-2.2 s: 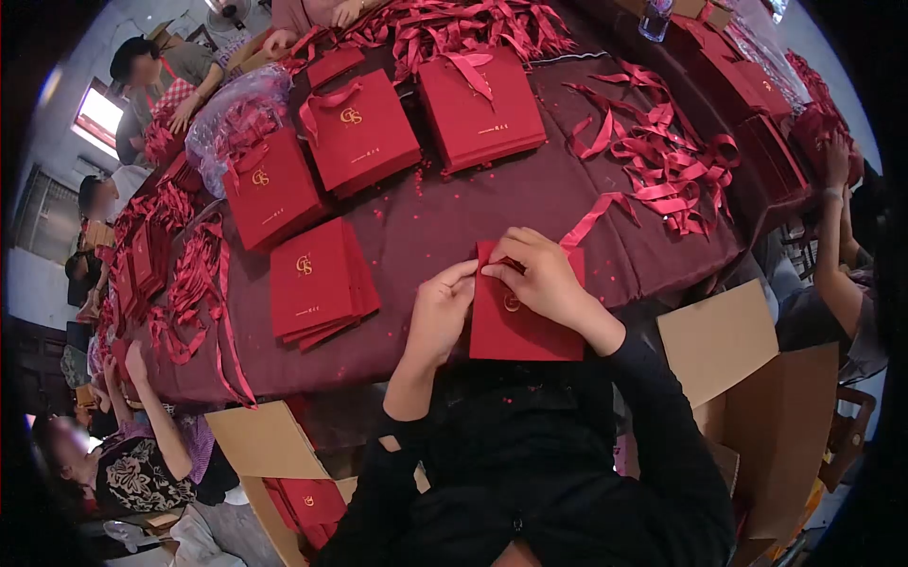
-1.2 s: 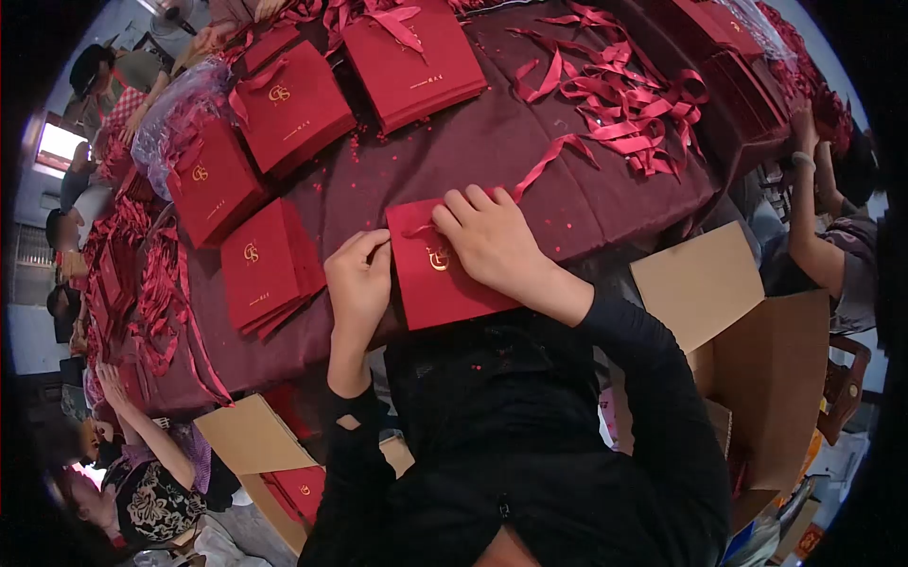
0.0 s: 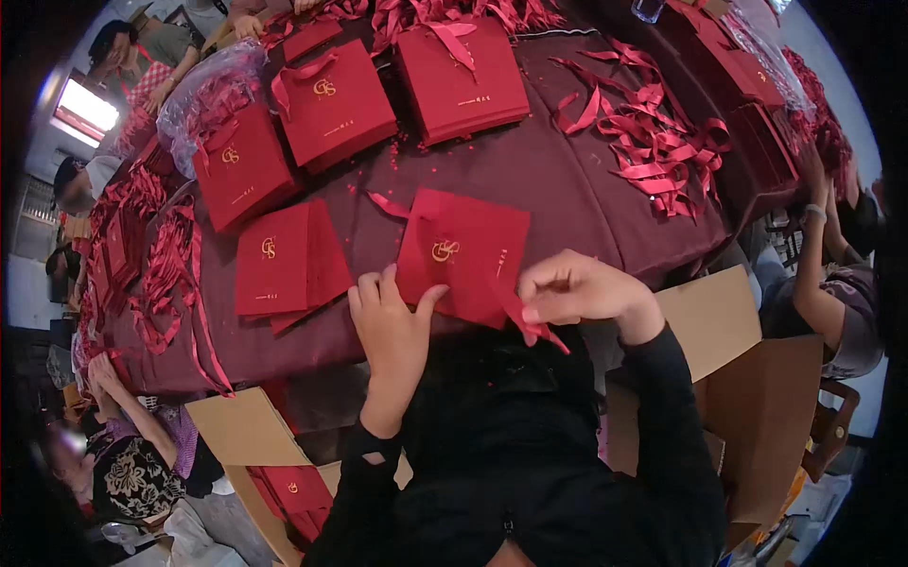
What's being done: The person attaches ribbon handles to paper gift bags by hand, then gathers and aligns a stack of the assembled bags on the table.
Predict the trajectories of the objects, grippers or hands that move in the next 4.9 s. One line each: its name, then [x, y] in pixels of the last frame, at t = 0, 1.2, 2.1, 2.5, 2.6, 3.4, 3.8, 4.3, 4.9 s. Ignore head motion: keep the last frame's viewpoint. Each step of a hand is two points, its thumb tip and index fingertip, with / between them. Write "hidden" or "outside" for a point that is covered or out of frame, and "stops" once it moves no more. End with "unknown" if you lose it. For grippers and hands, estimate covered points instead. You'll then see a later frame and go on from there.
red paper gift bag: [463, 257] [480, 236] [482, 231] [477, 228] [481, 225] [480, 232] [482, 237] [478, 250] [512, 268]
red satin ribbon: [490, 281] [483, 215] [466, 216] [460, 208] [472, 198] [452, 233] [450, 241] [444, 277] [406, 263]
left hand: [436, 291]/[386, 261] [435, 280]/[428, 261] [433, 282]/[424, 264] [443, 294]/[443, 273] [450, 295]/[449, 273] [398, 324]/[396, 317] [385, 316]/[385, 309] [359, 335]/[363, 327] [338, 280]/[340, 268]
right hand: [523, 312]/[531, 324] [460, 276]/[460, 266] [453, 275]/[453, 263] [460, 270]/[464, 254] [466, 271]/[469, 256] [455, 306]/[483, 268] [466, 282]/[484, 266] [484, 341]/[472, 263] [507, 219]/[517, 187]

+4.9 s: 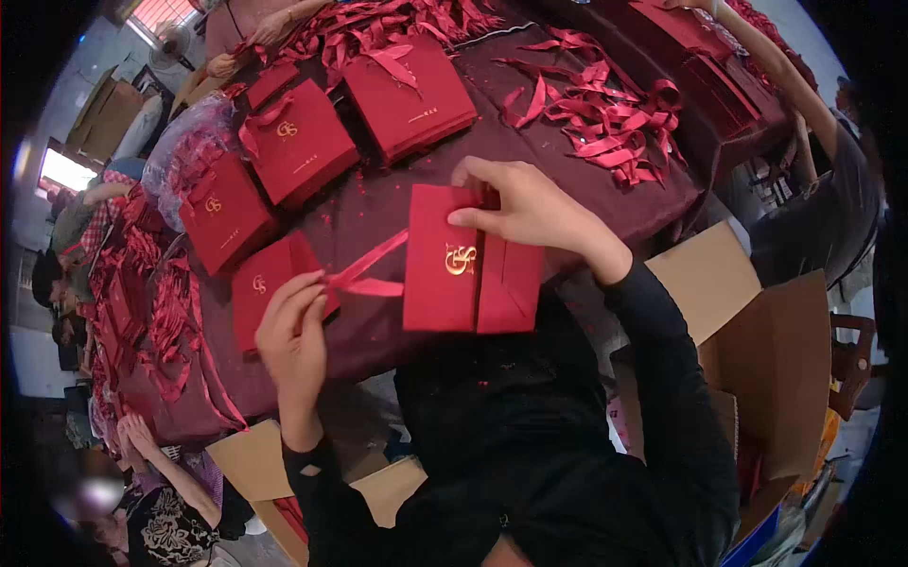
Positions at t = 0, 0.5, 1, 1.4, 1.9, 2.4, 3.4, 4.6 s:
red satin ribbon: hidden hidden [521, 194] [517, 197] [513, 202] [511, 202] [504, 207] [440, 255]
left hand: [318, 298]/[318, 287] [439, 253]/[406, 227] [429, 250]/[400, 222] [421, 254]/[416, 234] [418, 255]/[411, 232] [421, 257]/[408, 232] [383, 254]/[384, 248] [428, 290]/[396, 270]
right hand: [460, 216]/[464, 185] [576, 158]/[567, 150] [444, 235]/[441, 231] [443, 241]/[446, 237] [429, 241]/[430, 234] [427, 238]/[429, 238] [440, 253]/[438, 238] [476, 273]/[475, 254]

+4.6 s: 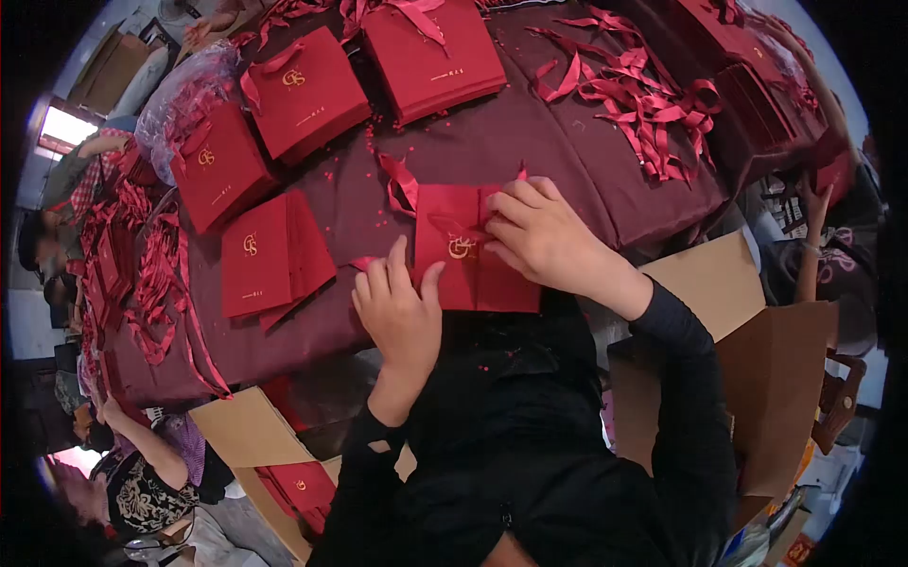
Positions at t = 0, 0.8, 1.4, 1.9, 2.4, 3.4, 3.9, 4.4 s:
red paper gift bag: [477, 248] [480, 234] [484, 230] [485, 231] [484, 233] stops
left hand: [436, 265]/[402, 241] [406, 263]/[402, 246] [433, 281]/[418, 250] [434, 280]/[422, 252] [429, 281]/[419, 257] [419, 284]/[410, 270] [420, 280]/[413, 275] [422, 280]/[418, 274]
right hand: [492, 253]/[493, 233] [495, 322]/[461, 320] [484, 280]/[487, 264] [461, 283]/[461, 272] [449, 280]/[449, 275] [448, 284]/[456, 274] [450, 292]/[461, 280] [451, 290]/[457, 282]

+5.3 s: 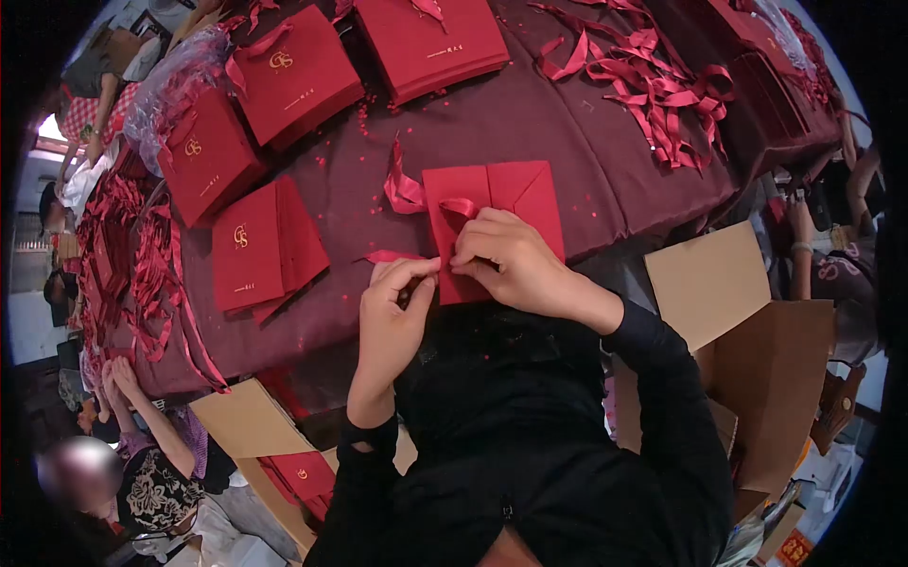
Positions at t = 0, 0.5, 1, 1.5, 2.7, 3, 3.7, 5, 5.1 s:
red paper gift bag: [494, 215] [467, 223] [478, 220] [583, 269] [430, 24] [423, 30] hidden hidden hidden
red satin ribbon: [383, 257] [383, 257] [424, 300] [469, 345] hidden hidden hidden hidden hidden
red satin ribbon: [458, 208] [444, 211] [417, 254] [480, 241] outside [393, 1] hidden hidden hidden
stack of red gift bags with ribbon handles: [433, 43] [433, 43] [433, 43] [433, 43] [433, 43] [425, 40] [393, 92] [410, 216] [436, 209]
left hand: [430, 280]/[433, 261] [407, 277]/[404, 265] [325, 296]/[324, 294] [320, 249]/[332, 237] outside [451, 85]/[421, 52] [559, 318]/[597, 251] [429, 249]/[356, 150] [424, 254]/[371, 167]
right hand: [465, 272]/[465, 265] [477, 317]/[445, 275] [517, 271]/[501, 252] [573, 201]/[570, 184] outside [445, 1]/[491, 10] [445, 72]/[381, 3] [457, 226]/[385, 160] [495, 235]/[392, 94]

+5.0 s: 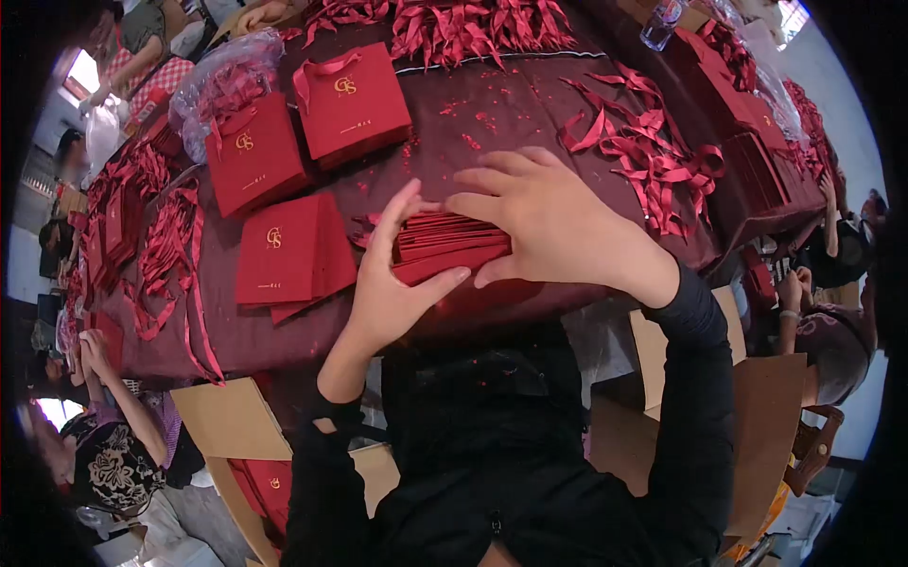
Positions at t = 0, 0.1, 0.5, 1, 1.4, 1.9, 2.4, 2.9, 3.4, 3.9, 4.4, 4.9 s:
red paper gift bag: hidden hidden hidden hidden hidden hidden hidden hidden hidden [481, 285] [541, 303] [551, 183]
stack of red gift bags with ribbon handles: [454, 247] [477, 244] [495, 247] [484, 240] [483, 253] [481, 251] [482, 240] [510, 267] [482, 260] [473, 264] [506, 310] [524, 358]
left hand: [467, 275]/[419, 184] [456, 281]/[426, 202] [470, 268]/[425, 209] [472, 280]/[417, 200] [425, 230]/[389, 167] [417, 239]/[414, 189] [384, 301]/[364, 245] [460, 339]/[434, 285] [442, 319]/[433, 278] [443, 252]/[426, 223] [417, 241]/[446, 233] [401, 224]/[404, 220]
right hand: [490, 261]/[449, 198] [521, 270]/[474, 150] [499, 270]/[562, 176] [495, 273]/[523, 213] [487, 294]/[506, 226] [477, 290]/[527, 207] [496, 275]/[512, 242] [520, 316]/[538, 271] [504, 333]/[552, 175] [490, 251]/[500, 218] [539, 273]/[503, 275] [546, 319]/[501, 314]

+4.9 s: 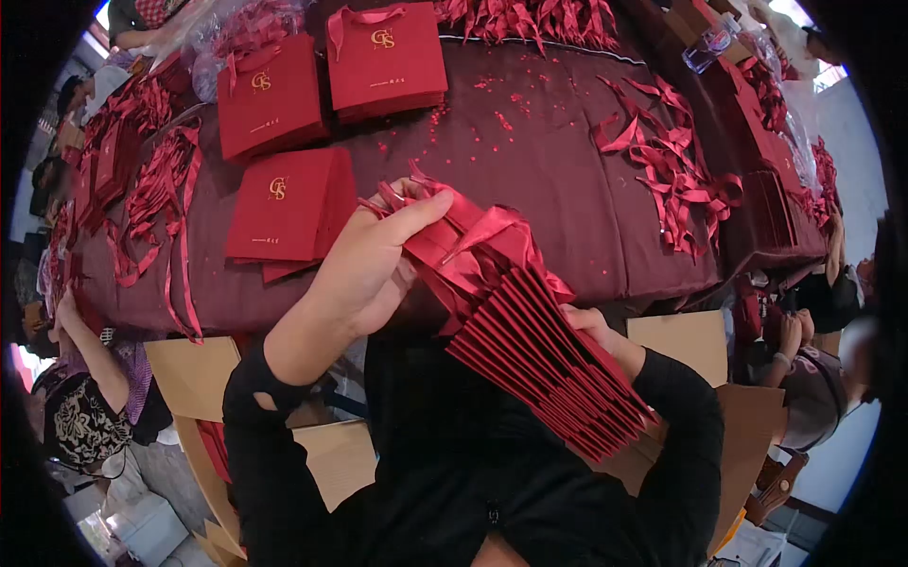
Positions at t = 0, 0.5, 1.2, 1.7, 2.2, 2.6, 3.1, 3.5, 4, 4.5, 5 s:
red paper gift bag: [596, 180] [615, 61] [508, 69] [510, 64] [507, 60] [507, 60] [507, 60] [507, 60] [509, 58] [518, 38] [510, 57]
stack of red gift bags with ribbon handles: [542, 354] [590, 58] [508, 75] [509, 72] [505, 67] [505, 67] [505, 67] [505, 67] [505, 66] [511, 57] [509, 67]
red paper gift bag without handles: [278, 204] [278, 204] [278, 204] [278, 204] [278, 204] [282, 202] [299, 210] [414, 231] [430, 235] stops
left hand: [440, 192]/[443, 190] [434, 259]/[434, 236] [308, 271]/[304, 255] [319, 268]/[309, 239] [322, 274]/[313, 243] [333, 259]/[313, 210] [331, 264]/[333, 224] [459, 291]/[466, 251] [485, 111]/[458, 81] [477, 91]/[451, 78] [494, 102]/[468, 80]
right hand: [563, 316]/[512, 304] [634, 54]/[592, 57] [519, 56]/[517, 57] [516, 47]/[521, 57] [493, 105]/[486, 59] [486, 103]/[483, 67] [485, 98]/[482, 67] [488, 90]/[485, 60] [497, 105]/[500, 62] [528, 79]/[525, 51] [522, 102]/[518, 74]

